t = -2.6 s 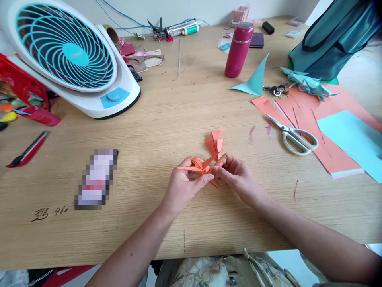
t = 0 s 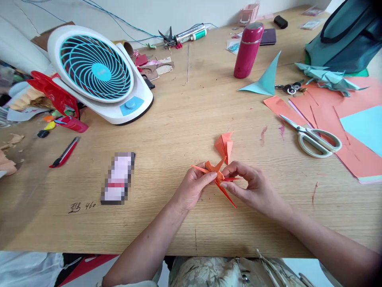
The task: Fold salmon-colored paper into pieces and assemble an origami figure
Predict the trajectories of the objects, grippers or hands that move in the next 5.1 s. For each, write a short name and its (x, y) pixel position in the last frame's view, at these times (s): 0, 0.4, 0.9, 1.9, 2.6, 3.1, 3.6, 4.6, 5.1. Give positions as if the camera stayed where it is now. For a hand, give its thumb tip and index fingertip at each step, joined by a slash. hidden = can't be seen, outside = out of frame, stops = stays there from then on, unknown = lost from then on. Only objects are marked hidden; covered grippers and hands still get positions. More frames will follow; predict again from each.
salmon origami figure with thin pointed legs: (218, 175) (218, 172) (219, 175) (231, 176) (232, 177) (229, 176) (228, 175) (230, 178) (230, 179)
left hand: (220, 172)/(218, 176) (222, 172)/(217, 177) (223, 179)/(213, 173) (220, 179)/(229, 181) (224, 182)/(227, 184) (223, 177)/(220, 181) (223, 176)/(217, 178) (226, 182)/(225, 176) (226, 183)/(224, 173)
right hand: (219, 184)/(221, 181) (219, 181)/(225, 185) (230, 178)/(222, 174) (232, 171)/(237, 171) (231, 174)/(235, 172) (228, 174)/(234, 172) (228, 173)/(234, 173) (228, 178)/(232, 175) (229, 179)/(234, 174)

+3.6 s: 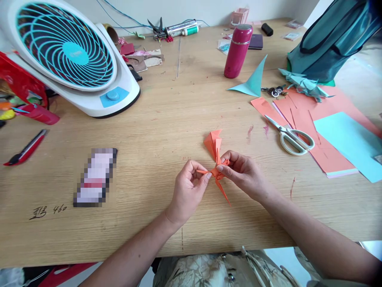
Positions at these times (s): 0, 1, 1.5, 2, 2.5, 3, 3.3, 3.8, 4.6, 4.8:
salmon origami figure with thin pointed legs: (216, 171) (218, 174) stops
left hand: (211, 173)/(205, 175) (214, 179)/(213, 173) (214, 180)/(212, 170) (214, 184)/(214, 174) (216, 186)/(214, 171) (214, 187)/(208, 180) (217, 183)/(210, 184) (221, 184)/(212, 186) (214, 178)/(209, 181) (214, 177)/(209, 184)
right hand: (216, 169)/(222, 170) (216, 175)/(220, 171) (217, 175)/(222, 171) (215, 175)/(219, 175) (214, 177)/(218, 177) (217, 177)/(221, 176) stops

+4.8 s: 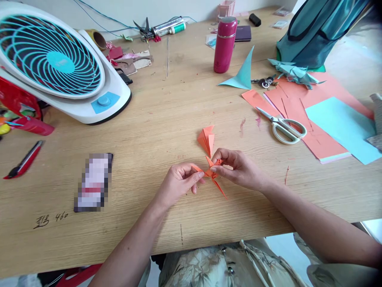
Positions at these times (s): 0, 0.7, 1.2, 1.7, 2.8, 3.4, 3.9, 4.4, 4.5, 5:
salmon origami figure with thin pointed legs: (211, 171) (210, 174) (208, 174) (204, 175) (198, 168) (200, 174) (192, 163) (198, 166) (198, 167) (193, 168)
left hand: (207, 173)/(204, 180) (197, 162)/(203, 171) (201, 166)/(210, 176) (198, 163)/(210, 173) (203, 171)/(197, 165) (205, 177)/(201, 164) (195, 165)/(193, 164) (202, 168)/(203, 168) (203, 169)/(204, 167) (196, 167)/(198, 167)
right hand: (208, 171)/(215, 170) (209, 172)/(214, 171) (211, 172)/(214, 170) (206, 172)/(208, 173) (205, 171)/(206, 172) (205, 174)/(212, 180) (210, 157)/(207, 161) (202, 170)/(207, 172) (202, 170)/(207, 172) (207, 158)/(211, 173)

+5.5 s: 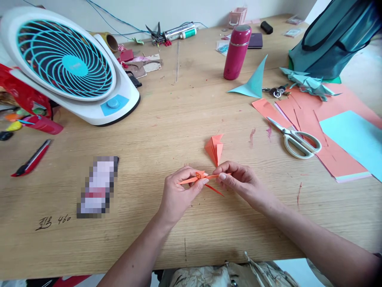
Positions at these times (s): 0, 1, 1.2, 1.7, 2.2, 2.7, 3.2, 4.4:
salmon origami figure with thin pointed legs: (202, 177) (203, 178) (203, 178) (203, 182) stops
left hand: (207, 178)/(207, 178) (212, 181)/(209, 184) (212, 180)/(208, 186) (212, 177)/(207, 188) (209, 177)/(204, 184) stops

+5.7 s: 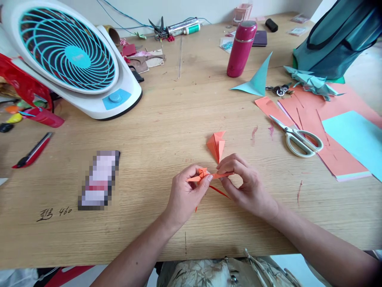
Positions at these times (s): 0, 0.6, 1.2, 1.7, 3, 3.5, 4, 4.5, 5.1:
left hand: (211, 175)/(209, 181) (214, 175)/(211, 181) (212, 174)/(210, 182) (210, 174)/(206, 182) (211, 175)/(208, 183) (211, 175)/(208, 185) (216, 176)/(211, 184) (218, 179)/(214, 182) (216, 177)/(214, 178)

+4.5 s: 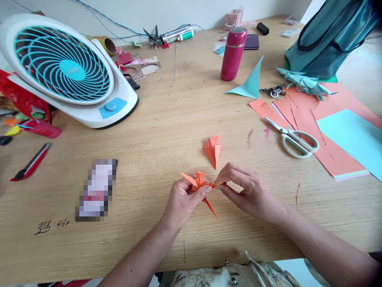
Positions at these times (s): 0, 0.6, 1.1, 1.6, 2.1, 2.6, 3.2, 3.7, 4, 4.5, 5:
right hand: (220, 184)/(216, 188) (219, 189)/(215, 193) (218, 188)/(215, 191) (217, 186)/(214, 188) (219, 187)/(212, 190) (221, 188)/(210, 188) (217, 186)/(210, 187) (218, 188)/(214, 191) (218, 189)/(213, 191) (219, 190)/(210, 192) (220, 196)/(210, 195)

